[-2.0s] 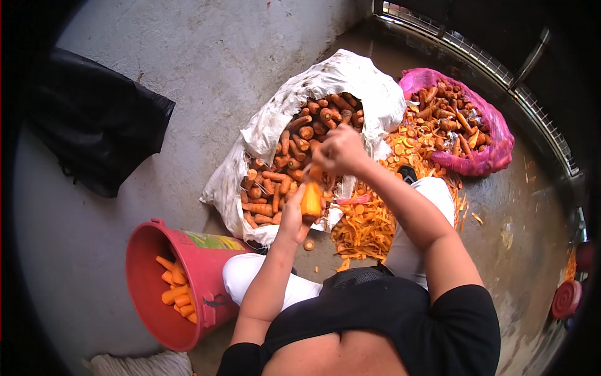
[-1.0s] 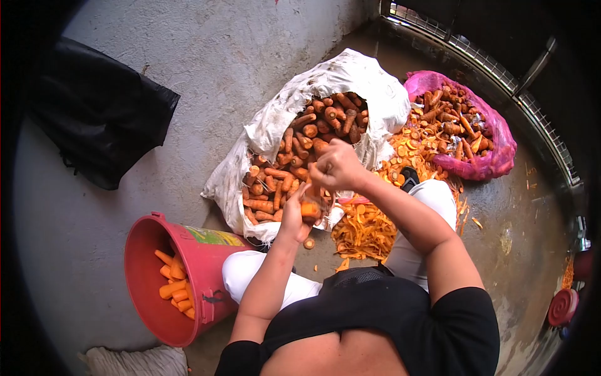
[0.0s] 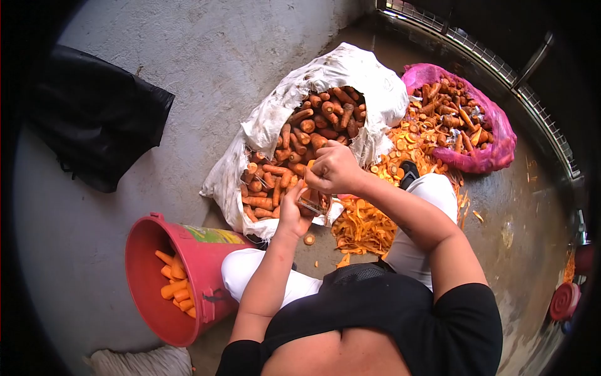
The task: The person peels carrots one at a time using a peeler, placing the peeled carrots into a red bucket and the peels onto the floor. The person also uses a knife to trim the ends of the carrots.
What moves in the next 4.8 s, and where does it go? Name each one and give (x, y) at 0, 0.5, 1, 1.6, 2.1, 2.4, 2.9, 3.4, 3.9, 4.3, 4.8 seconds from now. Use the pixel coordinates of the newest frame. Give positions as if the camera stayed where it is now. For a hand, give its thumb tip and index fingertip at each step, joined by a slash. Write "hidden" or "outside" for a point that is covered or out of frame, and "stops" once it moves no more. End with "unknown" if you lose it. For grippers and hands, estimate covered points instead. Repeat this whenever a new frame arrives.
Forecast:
pale pink peeler: (314, 196) (345, 124) (316, 198) (335, 137) (315, 200) (322, 162) (314, 195) (339, 139) (325, 164) (316, 200) (322, 171)
left hand: (300, 180)/(313, 178) (303, 186)/(323, 185) (302, 184)/(316, 181) (304, 185)/(323, 183) (301, 184)/(314, 184) (304, 184)/(321, 182) (301, 183)/(313, 180) (308, 185)/(331, 186) (297, 183)/(317, 181) (301, 185)/(315, 186) (306, 184)/(323, 191)
right hand: (308, 173)/(321, 178) (353, 102)/(358, 118) (311, 175)/(323, 180) (340, 117)/(352, 132) (311, 178)/(325, 184) (324, 137)/(335, 150) (312, 170)/(327, 180) (346, 121)/(356, 133) (323, 136)/(331, 152) (310, 178)/(326, 184) (321, 146)/(327, 157)

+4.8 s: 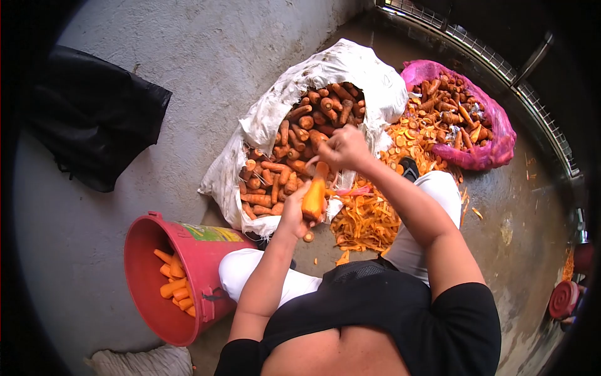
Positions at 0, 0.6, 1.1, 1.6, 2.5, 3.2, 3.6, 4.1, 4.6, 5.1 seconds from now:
large peeled carrot: (315, 193) (297, 189) (289, 182) (258, 158) (281, 174) (291, 183) (290, 189) (287, 191) stops
pale pink peeler: (321, 167) (346, 181) (338, 193) (334, 184) (318, 150) (349, 161) (364, 193) (352, 209) (345, 207) (343, 207)
red-handled knife: (349, 193) (349, 193) (349, 193) (349, 187) (317, 166) (326, 145) (342, 180) (326, 197) stops
left hand: (306, 181)/(323, 188) (293, 181)/(296, 178) (279, 170)/(286, 173) (254, 155)/(251, 148) (277, 176)/(284, 164) (308, 190)/(292, 174) (296, 195)/(283, 184) (291, 197)/(280, 192) (281, 198)/(277, 192) (283, 199)/(276, 191)
right hand: (320, 142)/(326, 154) (358, 185)/(362, 182) (356, 191)/(356, 190) (352, 191)/(358, 196) (310, 150)/(312, 165) (337, 173)/(332, 168) (352, 198)/(343, 183) (340, 209)/(336, 206) (335, 209)/(331, 198) (334, 208)/(334, 209)

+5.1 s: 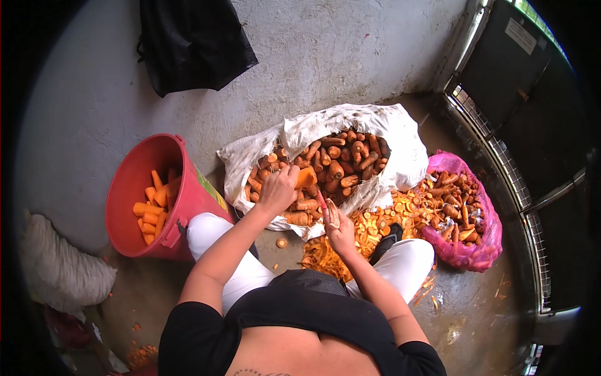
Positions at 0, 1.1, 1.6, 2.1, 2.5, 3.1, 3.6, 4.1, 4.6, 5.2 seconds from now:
large peeled carrot: (298, 179) (296, 184) (297, 186) (301, 189) (302, 193) (303, 197) (293, 200) (139, 164) hidden hidden
pale pink peeler: (332, 215) (330, 213) (329, 212) (331, 212) (332, 216) (355, 211) (368, 205) (390, 180) (380, 177) (370, 194)
red-handled knife: (321, 199) (319, 198) (319, 198) (320, 199) (319, 203) (349, 199) (358, 196) (379, 170) (368, 170) (358, 186)
left hand: (293, 185)/(293, 174) (292, 190)/(295, 180) (293, 191)/(298, 177) (296, 195)/(299, 181) (306, 205)/(305, 197) (305, 212)/(306, 206) (288, 171)/(303, 185) (146, 165)/(131, 146) (184, 155)/(173, 136) (313, 180)/(311, 175)
right hand: (326, 211)/(325, 214) (322, 214)/(322, 222) (322, 210)/(324, 222) (325, 214)/(327, 222) (325, 218)/(328, 222) (352, 208)/(349, 216) (363, 199)/(366, 200) (385, 174)/(381, 183) (374, 173)/(371, 181) (365, 191)/(366, 208)

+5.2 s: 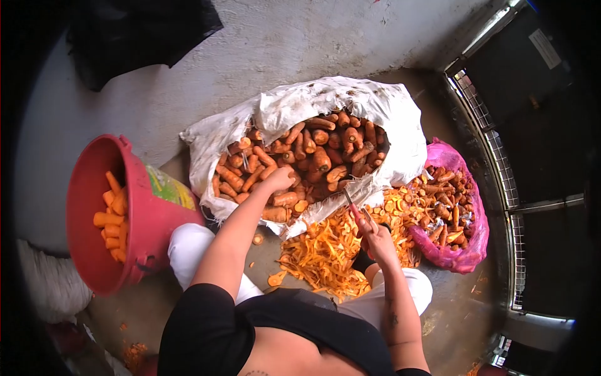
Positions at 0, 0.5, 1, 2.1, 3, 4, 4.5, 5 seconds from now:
pale pink peeler: (368, 222) (401, 214) (402, 212) (364, 192) (337, 207) (342, 191) (351, 199) (340, 194)
red-handled knife: (355, 212) (389, 197) (393, 196) (358, 171) (323, 187) (336, 186) (338, 191) (331, 183)
large unpeeled carrot: (350, 139) (346, 129) (344, 136) (315, 188) (292, 179) (283, 168) (313, 193) (306, 218)
left hand: (295, 180)/(292, 170) (365, 134)/(348, 126) (334, 130)/(344, 138) (300, 180)/(319, 182) (298, 189)/(293, 173) (299, 174)/(295, 153) (319, 200)/(321, 172) (310, 232)/(314, 224)
right hand: (362, 220)/(361, 238) (394, 209)/(386, 224) (397, 207)/(387, 221) (360, 182)/(341, 186) (329, 206)/(329, 194) (339, 192)/(336, 192) (347, 186)/(328, 191) (332, 190)/(326, 208)

